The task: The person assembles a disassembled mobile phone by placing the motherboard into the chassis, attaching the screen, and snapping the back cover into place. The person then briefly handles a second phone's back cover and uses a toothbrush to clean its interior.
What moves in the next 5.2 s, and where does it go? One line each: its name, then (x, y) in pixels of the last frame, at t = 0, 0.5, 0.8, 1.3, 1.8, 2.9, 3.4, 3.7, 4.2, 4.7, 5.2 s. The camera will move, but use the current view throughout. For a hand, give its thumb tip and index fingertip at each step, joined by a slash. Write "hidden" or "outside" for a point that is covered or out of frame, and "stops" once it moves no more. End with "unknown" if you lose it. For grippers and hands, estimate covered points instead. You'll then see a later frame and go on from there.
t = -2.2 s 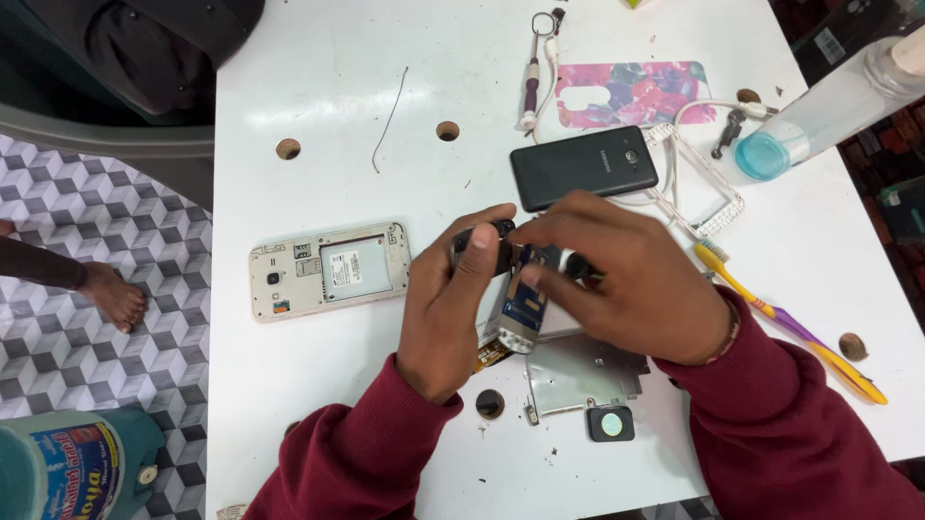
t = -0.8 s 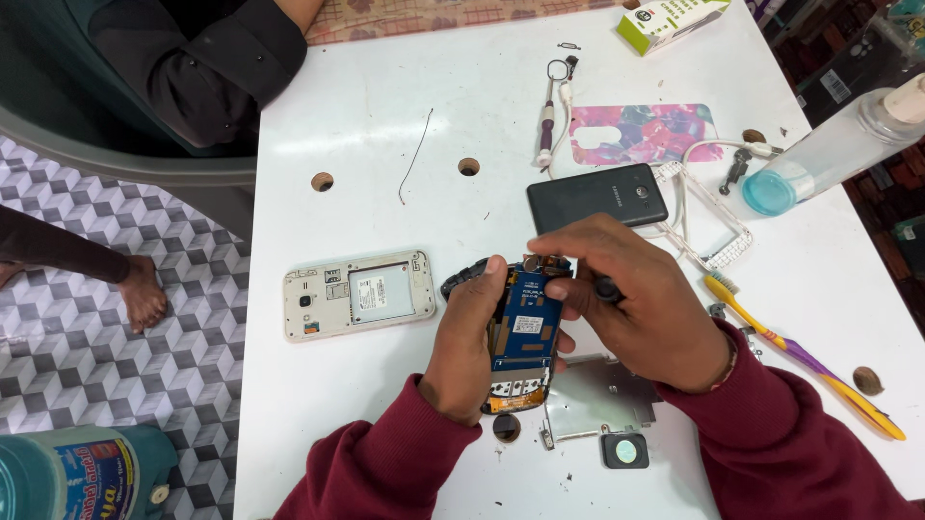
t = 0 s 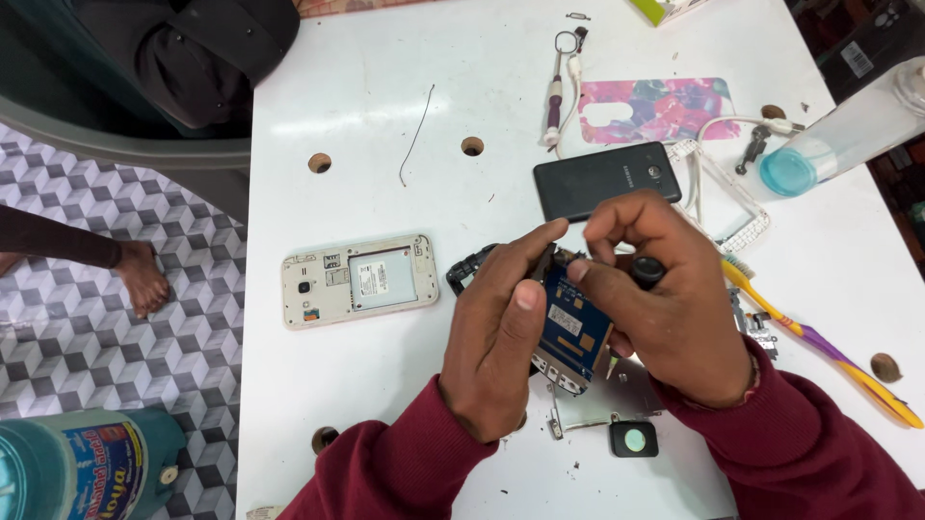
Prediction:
blue phone motherboard with front frame: (569, 321) (557, 292) (533, 324) (472, 301) (475, 291) (479, 273) (502, 285) (510, 295) (495, 307) (488, 309) (462, 307)
black and green screwdriver: (643, 272) (608, 325) (585, 361) hidden hidden (599, 318) hidden hidden hidden hidden hidden
left hand: (525, 280)/(557, 225) (544, 288)/(556, 231) (548, 289)/(563, 228) (423, 240)/(446, 198) (419, 231)/(446, 242) (460, 262)/(451, 189) (485, 297)/(485, 194) (499, 301)/(496, 202) (482, 265)/(478, 206) (447, 248)/(479, 204) (431, 237)/(445, 228)
right hand: (580, 275)/(594, 241) (617, 275)/(584, 254) (587, 304)/(587, 265) (567, 426)/(553, 380) (529, 365)/(515, 302) (549, 323)/(534, 316) (516, 350)/(528, 308) (524, 340)/(538, 316) (507, 394)/(507, 324) (497, 415)/(495, 325) (504, 384)/(497, 334)

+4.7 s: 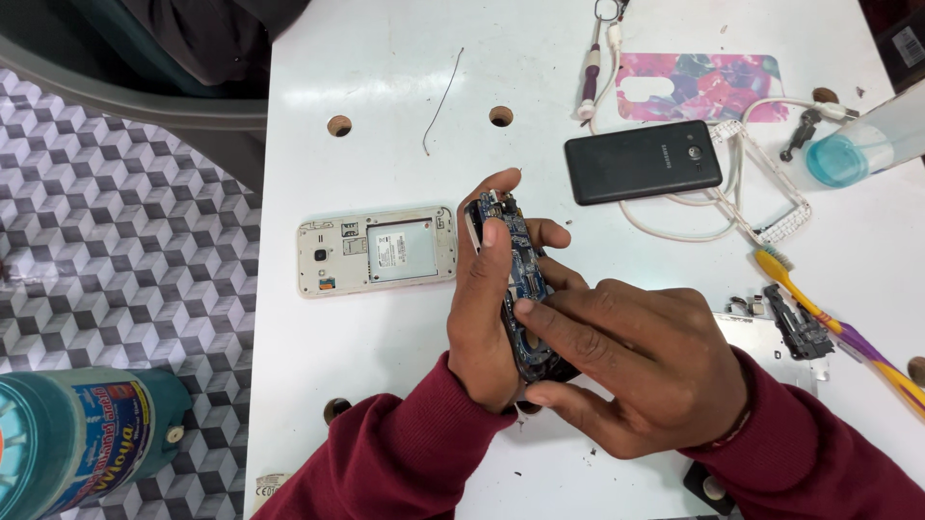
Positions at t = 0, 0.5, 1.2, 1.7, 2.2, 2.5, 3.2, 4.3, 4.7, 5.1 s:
blue phone motherboard with front frame: (520, 286) (492, 282) (583, 238) (614, 238) (615, 244) (609, 239) (587, 199) (504, 236) (455, 222) (453, 217)
black phone back housing: (576, 349) (576, 349) (576, 349) (576, 349) (576, 349) (576, 349) (576, 349) (576, 349) (556, 313) (551, 307)
left hand: (481, 218)/(512, 175) (462, 207)/(476, 199) (550, 247)/(560, 244) (570, 279)/(587, 275) (560, 265)/(586, 261) (592, 276)/(595, 287) (549, 240)/(539, 178) (513, 200)/(519, 153) (459, 190)/(458, 136) (456, 174)/(434, 149)
right hand: (526, 396)/(528, 303) (532, 365)/(530, 312) (626, 237)/(607, 196) (626, 245)/(628, 242) (637, 257)/(623, 251) (640, 261)/(621, 252) (639, 250)/(590, 236) (579, 250)/(589, 217) (603, 305)/(537, 296) (601, 307)/(545, 312)

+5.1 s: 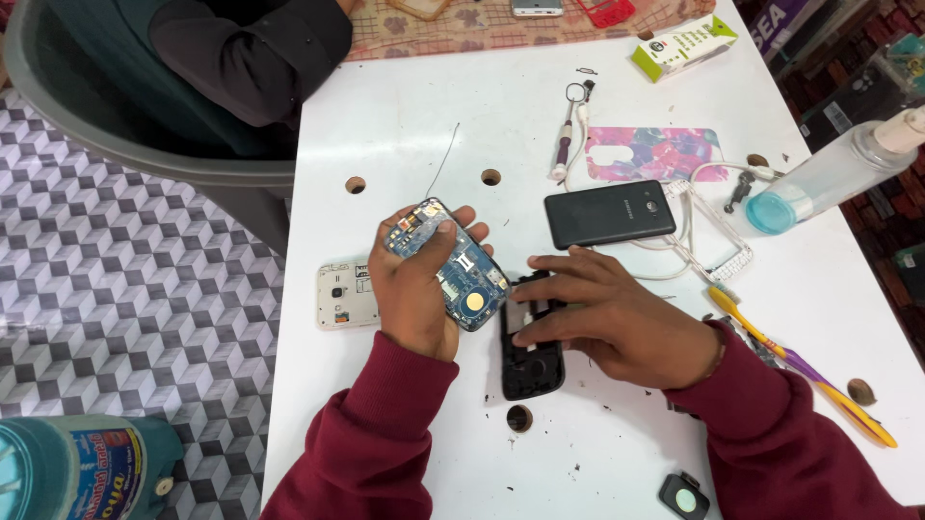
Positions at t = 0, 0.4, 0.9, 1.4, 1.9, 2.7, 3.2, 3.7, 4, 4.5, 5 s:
blue phone motherboard with front frame: (448, 264) (490, 290) (493, 293) (470, 263) (442, 247) stops
black phone back housing: (530, 337) (551, 298) (574, 258) (567, 265) (532, 345) (532, 345) (532, 345) (517, 364) (517, 384) (516, 384) (516, 394)
small black speaker module: (533, 370) (533, 370) (533, 370) (533, 370) (533, 370) hidden hidden (544, 375) (547, 396) (545, 393) (553, 394)
left hand: (451, 228)/(432, 208) (477, 240)/(486, 222) (490, 266)/(480, 214) (466, 253)/(416, 203) (425, 222)/(391, 186) stops
right hand: (577, 344)/(528, 347) (581, 295)/(558, 257) (601, 253)/(593, 223) (609, 274)/(575, 280) (606, 297)/(542, 268) (608, 352)/(549, 356) (559, 375)/(538, 319) (571, 388)/(532, 357) (583, 404)/(540, 402) (570, 415)/(537, 406) (557, 382)/(535, 362)

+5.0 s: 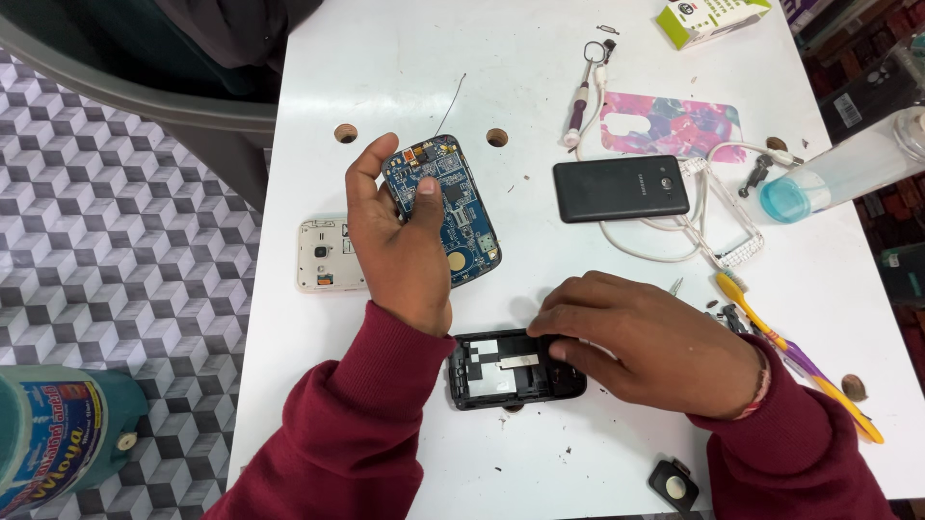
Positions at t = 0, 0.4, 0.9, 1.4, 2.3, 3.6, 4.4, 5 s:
blue phone motherboard with front frame: (445, 212) (445, 210) (450, 211) (517, 265) (520, 317) hidden (518, 246) (498, 271)
black phone back housing: (516, 368) (518, 366) (545, 297) (565, 228) (542, 268) (507, 255) (491, 253) (470, 277)
small black speaker module: (564, 373) (564, 362) (589, 294) hidden hidden hidden hidden hidden
left hand: (428, 184)/(394, 140) (428, 183)/(396, 140) (440, 182)/(410, 143) (500, 228)/(482, 187) (501, 223)/(505, 197) (475, 213)/(475, 180) (451, 207)/(483, 184) (430, 196)/(507, 202)
right hand: (561, 358)/(539, 336) (561, 375)/(524, 320) (582, 311)/(568, 273) (602, 265)/(593, 264) (536, 310)/(526, 291) (525, 338)/(520, 285) (517, 331)/(541, 264) (510, 369)/(522, 335)

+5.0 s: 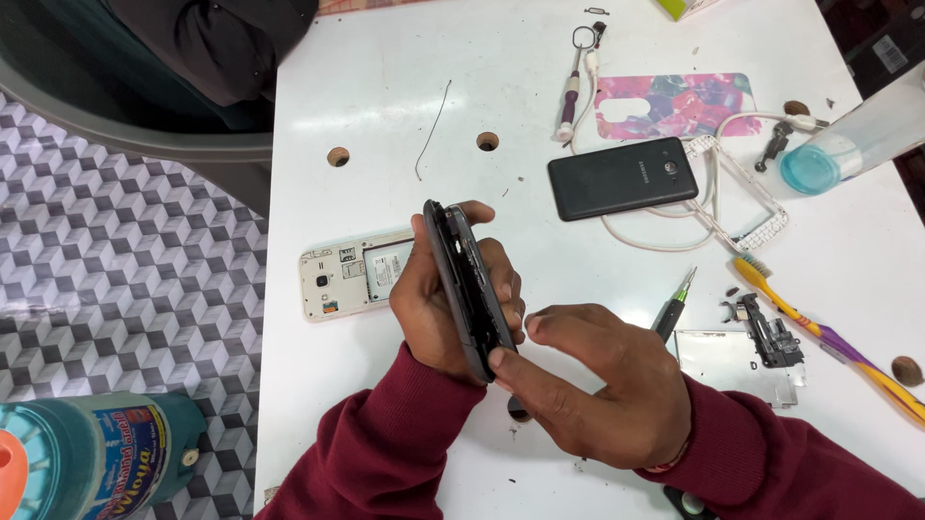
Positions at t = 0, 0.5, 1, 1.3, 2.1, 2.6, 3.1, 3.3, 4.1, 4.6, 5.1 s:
blue phone motherboard with front frame: (478, 286) (482, 294) (490, 291) (487, 288) (527, 253) (535, 266) (535, 274) (536, 277) (522, 271) stops
black phone back housing: (454, 293) (450, 311) (455, 304) (459, 300) (489, 254) (498, 265) (492, 264) (493, 253) (460, 291) (472, 318) (461, 311)
left hand: (406, 215)/(487, 212) (413, 222)/(517, 196) (411, 222)/(518, 200) (411, 220)/(516, 201) (465, 224)/(451, 193) (484, 238)/(486, 204) (474, 233)/(493, 213) (447, 219)/(484, 209) (399, 214)/(471, 265) (416, 234)/(470, 307) (404, 224)/(465, 294)
right hand: (498, 386)/(501, 355) (489, 397)/(476, 380) (488, 383)/(499, 371) (511, 368)/(503, 355) (531, 318)/(530, 278) (543, 331)/(548, 299) (541, 330)/(539, 301) (541, 320)/(531, 297) (530, 327)/(534, 310) (509, 349)/(527, 318) (501, 418)/(506, 354)

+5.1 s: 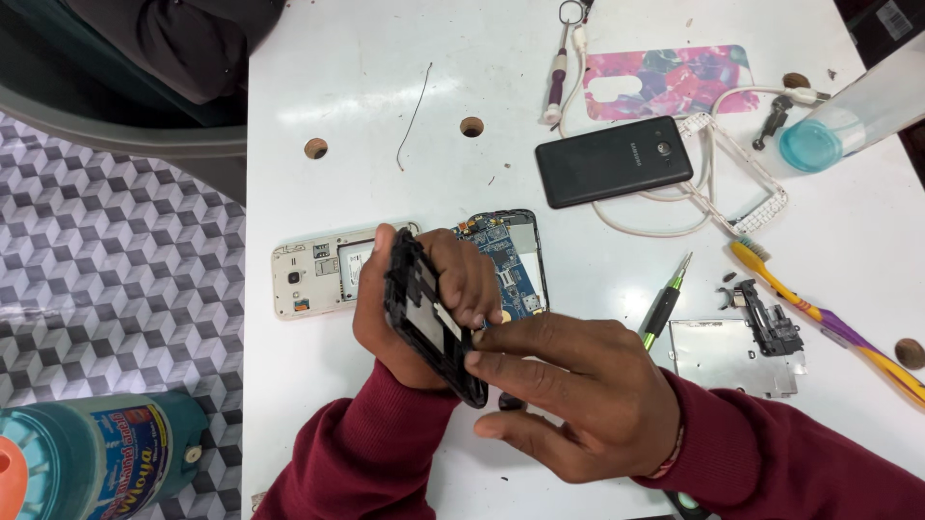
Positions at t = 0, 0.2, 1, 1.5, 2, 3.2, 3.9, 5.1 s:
black phone back housing: (435, 318) (442, 315) (446, 329) (426, 320) (499, 186) (574, 296) (544, 266) (535, 290)
small black speaker module: hidden hidden hidden hidden hidden (568, 234) (546, 260) (540, 261)
left hand: (373, 227)/(440, 299) (395, 222)/(448, 295) (432, 219)/(454, 306) (365, 227)/(419, 293) (527, 253)/(513, 223) (488, 240)/(493, 199) (537, 264)/(532, 218) (534, 269)/(518, 211)
right hand: (479, 429)/(481, 363) (474, 420)/(475, 369) (479, 417)/(471, 378) (458, 424)/(476, 377) (576, 233)/(582, 195) (610, 224)/(612, 249) (560, 250)/(562, 218) (556, 261)/(574, 228)

